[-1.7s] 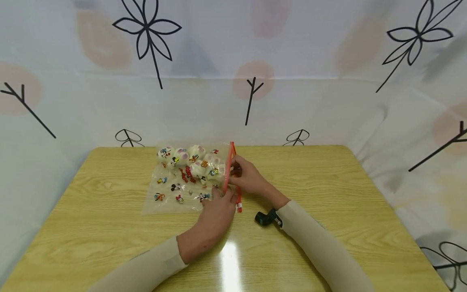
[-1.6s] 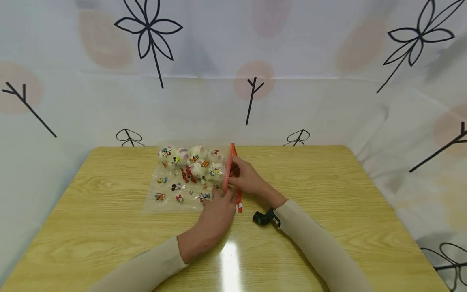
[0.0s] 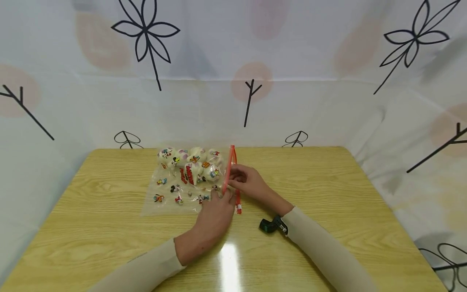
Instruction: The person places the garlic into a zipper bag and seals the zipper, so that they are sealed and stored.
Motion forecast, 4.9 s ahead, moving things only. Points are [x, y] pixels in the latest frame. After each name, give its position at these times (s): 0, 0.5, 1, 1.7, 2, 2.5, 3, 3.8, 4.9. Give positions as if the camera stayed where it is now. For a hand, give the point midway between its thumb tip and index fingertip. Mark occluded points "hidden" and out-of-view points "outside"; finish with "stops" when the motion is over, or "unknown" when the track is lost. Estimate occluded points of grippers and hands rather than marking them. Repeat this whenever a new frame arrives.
left hand: [237, 199] [237, 201] [236, 199] [241, 193] [245, 202] [251, 229] [250, 221] [249, 213] [248, 217]
right hand: [233, 177] [245, 182] [251, 191] [245, 203] [244, 203] [246, 205] [245, 207] [247, 207] [245, 201]

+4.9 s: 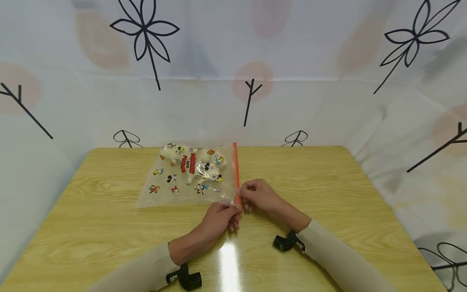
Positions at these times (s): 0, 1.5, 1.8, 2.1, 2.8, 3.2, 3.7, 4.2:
right hand: [246, 197] [242, 173] [241, 168] [240, 166] [240, 157] [242, 150] stops

